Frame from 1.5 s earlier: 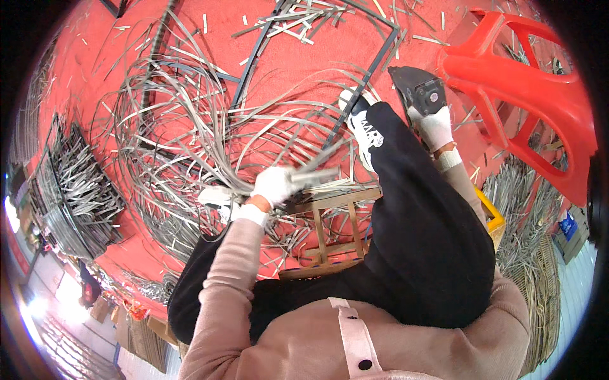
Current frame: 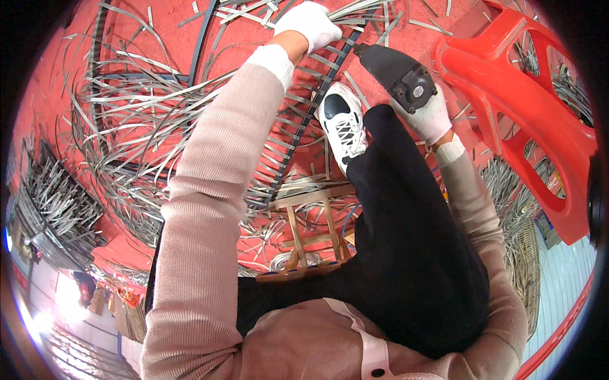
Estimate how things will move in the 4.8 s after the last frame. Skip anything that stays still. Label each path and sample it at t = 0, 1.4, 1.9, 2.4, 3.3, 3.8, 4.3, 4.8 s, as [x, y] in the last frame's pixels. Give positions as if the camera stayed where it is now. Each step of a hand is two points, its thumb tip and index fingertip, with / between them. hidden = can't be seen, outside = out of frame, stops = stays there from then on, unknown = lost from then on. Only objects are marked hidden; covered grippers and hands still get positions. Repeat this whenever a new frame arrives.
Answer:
black pneumatic staple gun: [400, 76] [396, 72] [398, 68] [412, 61] [412, 65] [406, 59] [405, 57] [419, 55]
left hand: [333, 31]/[323, 27] [335, 33]/[326, 29] [328, 15]/[321, 19] [340, 10]/[338, 12] [349, 26]/[333, 20] [347, 27]/[343, 24] [350, 15]/[344, 16] outside
right hand: [387, 97]/[391, 86] [386, 95]/[390, 82] [385, 90]/[386, 78] [394, 82]/[395, 72] [395, 83]/[396, 73] [391, 79]/[392, 69] [389, 76]/[391, 66] [396, 74]/[401, 63]

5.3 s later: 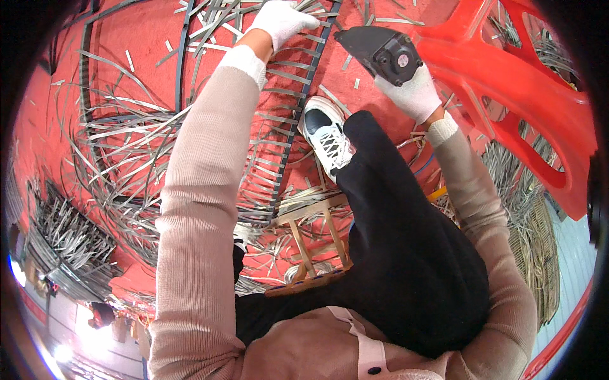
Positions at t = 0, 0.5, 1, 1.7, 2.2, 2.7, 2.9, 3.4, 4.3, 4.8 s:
black pneumatic staple gun: [383, 53] [379, 50] [375, 48] [418, 79] [419, 105] stops
bundle of long grey rattan strips: [167, 129] [164, 129] [165, 130] [149, 158] [167, 141] [176, 142] [181, 147] [157, 153] [83, 194] [126, 161]
left hand: [320, 19]/[321, 10] [321, 25]/[313, 18] [322, 27]/[311, 17] [194, 19]/[203, 23] [238, 38]/[252, 44] [266, 56]/[275, 59] [258, 58]/[269, 63] [171, 93]/[186, 87] [103, 86]/[103, 80] [161, 68]/[159, 72]
right hand: [373, 76]/[375, 63] [373, 70]/[372, 57] [370, 70]/[370, 57] [406, 100]/[408, 91] [397, 89]/[399, 73] [389, 40]/[383, 31] [383, 39]/[372, 32] [371, 48]/[365, 40] [368, 99]/[359, 96] [384, 99]/[377, 94]

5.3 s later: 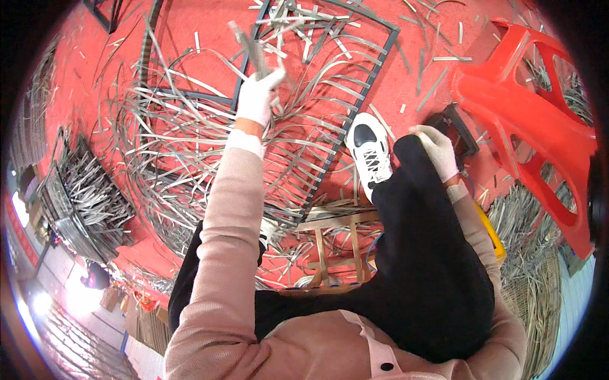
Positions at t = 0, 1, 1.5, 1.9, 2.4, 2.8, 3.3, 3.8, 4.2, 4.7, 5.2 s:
black pneumatic staple gun: [451, 130] [451, 130] [441, 132] [455, 99] [439, 64] [434, 61] [436, 60] [436, 58] [435, 57] [445, 127] [493, 287]
black metal frame with attached strips: [252, 106] [252, 106] [252, 106] [252, 106] [252, 106] [252, 106] [252, 106] [252, 106] [252, 106] [252, 106] [221, 126]
bundle of long grey rattan strips: [200, 138] [241, 123] [226, 106] [233, 102] [233, 99] [233, 98] [233, 97] [233, 97] [235, 96] [224, 182] [200, 239]
left hand: [280, 71]/[278, 75] [380, 76]/[371, 76] [377, 31]/[359, 26] [381, 33]/[374, 27] [380, 33]/[374, 30] [381, 33]/[375, 30] [381, 32]/[375, 28] [382, 30]/[375, 27] [384, 31]/[378, 26] [324, 169]/[312, 160] [284, 207]/[279, 195]
right hand: [417, 132]/[411, 128] [411, 102]/[406, 87] [437, 151]/[451, 125] [447, 112]/[451, 98] [429, 80]/[434, 66] [424, 76]/[428, 65] [425, 75]/[429, 64] [425, 75]/[429, 62] [423, 73]/[428, 60] [436, 143]/[435, 136] [486, 286]/[488, 277]

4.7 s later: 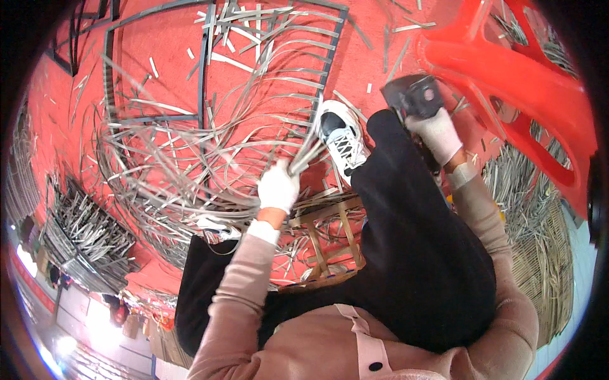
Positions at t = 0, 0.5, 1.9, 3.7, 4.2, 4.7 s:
black pneumatic staple gun: [415, 100] [495, 259] [488, 273] stops
black metal frame with attached strips: [217, 116] [188, 155] [176, 268] stops
bundle of long grey rattan strips: [205, 198] [190, 257] hidden [551, 252] [517, 251] hidden
left hand: [300, 164]/[287, 157] [263, 211]/[258, 200] unknown
right hand: [408, 118]/[406, 110] [487, 257]/[489, 246] outside [554, 257]/[556, 254] [507, 262]/[508, 265] unknown

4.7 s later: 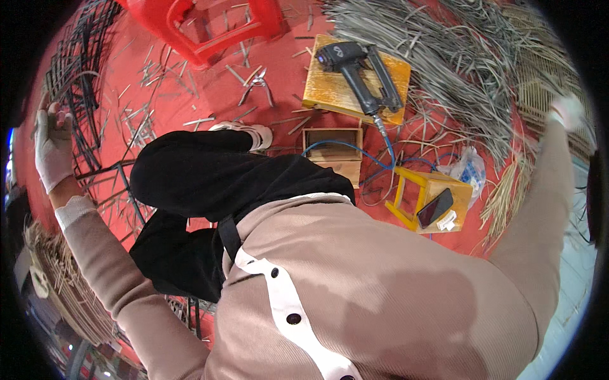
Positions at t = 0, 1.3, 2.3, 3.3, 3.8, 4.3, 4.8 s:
black pneumatic staple gun: [357, 72] [349, 65] [74, 199] [80, 200] [82, 202] [84, 197] [84, 197]
black metal frame with attached strips: [128, 209] [124, 275] [98, 273] [97, 266] stops
single grey rattan strip: [69, 87] [59, 188] [53, 221] [54, 212] stops
left hand: [46, 118]/[52, 99] [65, 194]/[66, 200] [46, 220]/[46, 220] [54, 213]/[54, 220] stops

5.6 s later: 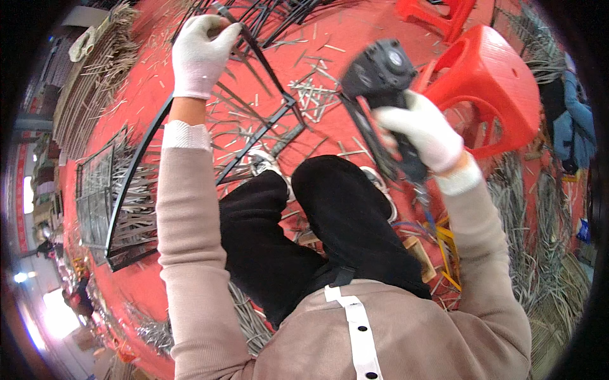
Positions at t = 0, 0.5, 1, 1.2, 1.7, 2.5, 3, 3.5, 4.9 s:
black pneumatic staple gun: [383, 95] [487, 226] [479, 232] [479, 232] [479, 232] [479, 232] [479, 232] [479, 232] [430, 129]
black metal frame with attached strips: [205, 147] [229, 200] [273, 185] [278, 180] [289, 167] [285, 172] [290, 173] [290, 174] [278, 181]
single grey rattan strip: [225, 13] [279, 48] [399, 88] [419, 111] [419, 129] [423, 125] [421, 131] [420, 129] [389, 120]
left hand: [236, 29]/[225, 28] [257, 121]/[248, 112] [356, 168]/[346, 159] [364, 168]/[353, 150] [383, 169]/[378, 160] [385, 164]/[381, 157] [392, 160]/[382, 160] [384, 166]/[377, 155] [390, 149]/[382, 152]
right hand: [382, 126]/[373, 115] [478, 235]/[493, 221] [411, 172]/[418, 157] [439, 124]/[423, 115] [401, 182]/[395, 193] [392, 159]/[391, 158] [428, 156]/[425, 154] [401, 168]/[389, 176] [450, 146]/[458, 150]

